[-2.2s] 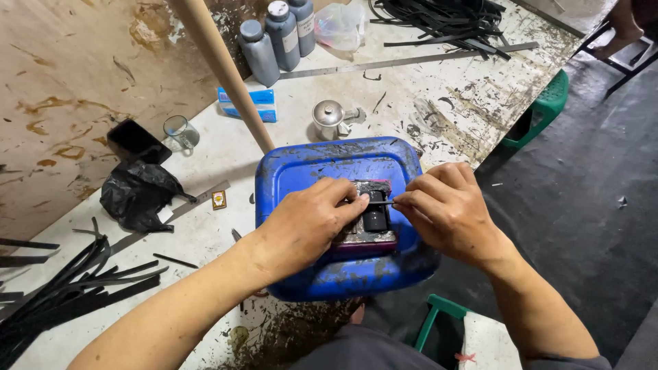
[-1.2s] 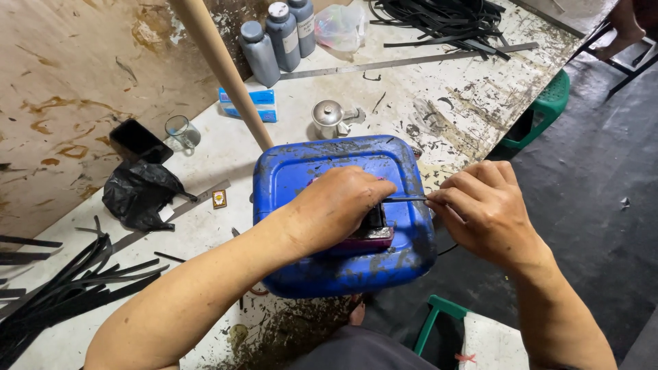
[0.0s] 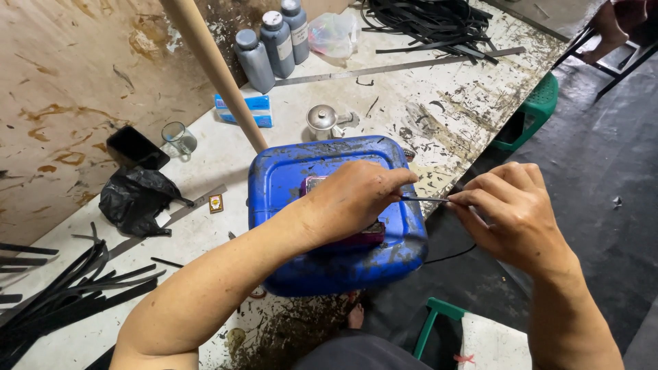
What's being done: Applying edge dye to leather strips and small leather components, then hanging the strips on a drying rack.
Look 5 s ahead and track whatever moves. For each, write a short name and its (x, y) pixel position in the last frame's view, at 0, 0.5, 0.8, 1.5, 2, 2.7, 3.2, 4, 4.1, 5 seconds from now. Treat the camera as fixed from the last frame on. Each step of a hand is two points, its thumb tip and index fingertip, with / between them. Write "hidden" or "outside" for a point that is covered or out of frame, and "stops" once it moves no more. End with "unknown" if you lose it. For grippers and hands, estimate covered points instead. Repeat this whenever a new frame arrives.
black leather strip: (428, 199) (424, 236) (404, 288) outside outside outside outside (420, 359) (424, 352) (470, 302)
left hand: (395, 196)/(414, 182) (389, 249)/(383, 250) (373, 283)/(371, 292) outside outside outside outside (407, 358)/(407, 350) (409, 346)/(409, 338) (459, 291)/(461, 290)
right hand: (449, 201)/(455, 203) (457, 247)/(467, 253) (437, 306)/(443, 310) outside outside outside outside (443, 263)/(445, 260) (440, 261)/(441, 258) (443, 170)/(444, 172)

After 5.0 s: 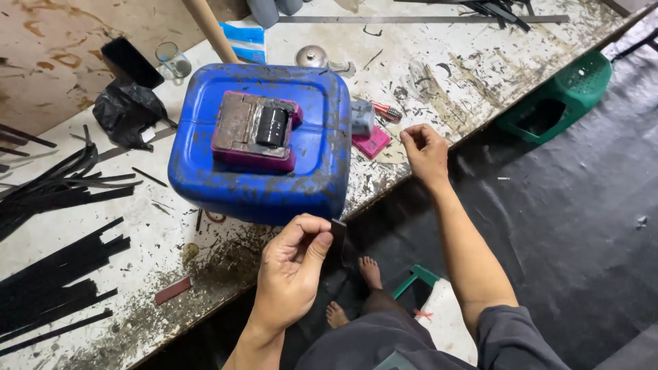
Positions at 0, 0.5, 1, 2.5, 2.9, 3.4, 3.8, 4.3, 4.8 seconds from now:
black leather strip: (337, 247) (341, 221) (351, 220) (261, 258) (248, 268) (231, 283) (225, 287) (217, 298) (212, 302)
thin metal applicator rod: hidden hidden hidden (313, 131) (297, 209) (267, 228) (258, 247) (246, 249) (246, 262)
left hand: (329, 235)/(333, 235) (332, 218)/(335, 222) (340, 216)/(343, 221) (248, 252)/(253, 251) (227, 243)/(231, 242) (207, 252)/(214, 254) (203, 259)/(207, 260) (193, 268)/(198, 268) (188, 271)/(192, 273)
right hand: (403, 133)/(404, 135) (390, 133)/(391, 135) (392, 133)/(395, 134) (345, 143)/(333, 138) (337, 206)/(330, 206) (310, 219)/(297, 219) (298, 231)/(281, 232) (286, 229)/(272, 232) (285, 235)/(269, 241)

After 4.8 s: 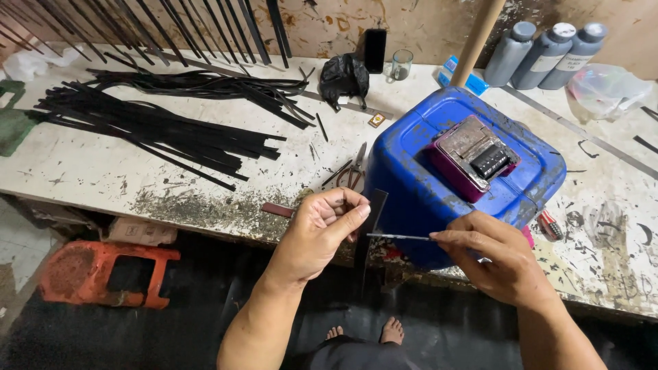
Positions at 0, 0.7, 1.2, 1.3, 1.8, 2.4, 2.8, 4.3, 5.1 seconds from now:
black leather strip: (365, 242) (348, 248) (341, 248) (340, 247) (326, 248) (313, 244) (354, 263) (452, 302) (436, 280)
thin metal applicator rod: (401, 236) (389, 228) (380, 228) (382, 220) (362, 238) (366, 239) (458, 242) hidden hidden
left hand: (368, 209)/(370, 212) (351, 213)/(354, 214) (343, 216)/(346, 219) (341, 216)/(344, 219) (326, 216)/(329, 218) (311, 224)/(314, 226) (350, 250)/(353, 250) (444, 287)/(443, 286) (427, 270)/(429, 269)
right hand: (445, 243)/(434, 237) (430, 233)/(423, 229) (425, 231)/(413, 229) (425, 226)/(414, 223) (406, 232)/(392, 233) (402, 236)/(394, 237) (480, 257)/(481, 256) (532, 241)/(531, 243) (585, 206)/(592, 205)

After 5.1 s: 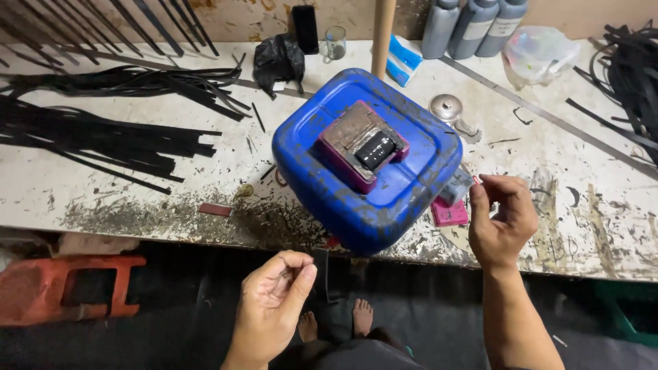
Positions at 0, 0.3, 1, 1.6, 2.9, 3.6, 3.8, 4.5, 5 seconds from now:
black leather strip: (322, 280) (301, 279) (254, 273) (165, 283) outside outside outside outside outside
left hand: (312, 270)/(316, 269) (293, 271)/(297, 269) (244, 263)/(250, 262) (148, 266)/(160, 263) outside outside outside outside outside
right hand: (478, 185)/(485, 183) (402, 218)/(410, 210) (306, 251)/(309, 240) (201, 297)/(220, 251) (94, 327)/(109, 317) outside outside outside outside

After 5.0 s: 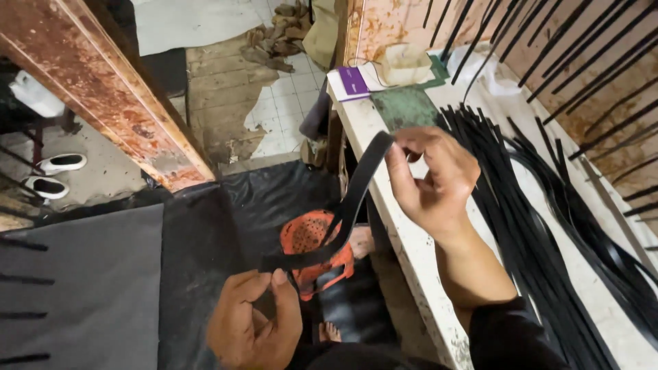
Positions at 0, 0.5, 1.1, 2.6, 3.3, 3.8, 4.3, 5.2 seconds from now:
black leather strip: (368, 166) (321, 1) outside hidden hidden hidden hidden hidden
left hand: (279, 271)/(274, 282) (259, 139)/(252, 148) outside unknown
right hand: (392, 143)/(405, 156) outside/(361, 2) outside outside unknown

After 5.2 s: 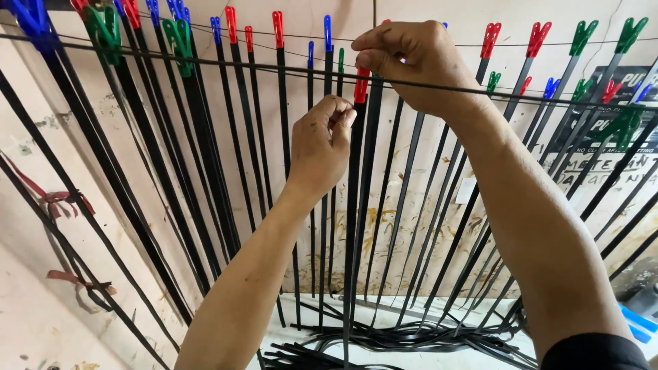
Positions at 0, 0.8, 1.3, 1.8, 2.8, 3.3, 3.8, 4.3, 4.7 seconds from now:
black leather strip: (352, 231) (317, 222) (298, 215) (302, 215) (304, 331) (304, 331) (304, 331) (304, 331) hidden
red plastic clothespin: (362, 81) (307, 72) (269, 62) (265, 54) hidden hidden hidden hidden hidden
left hand: (350, 114)/(353, 119) (310, 218)/(304, 192) (286, 245)/(282, 213) (284, 250)/(279, 218) outside outside outside outside outside
right hand: (358, 56)/(355, 49) (302, 48)/(301, 33) (259, 38)/(264, 32) (266, 55)/(274, 22) (318, 340)/(317, 316) outside outside outside outside

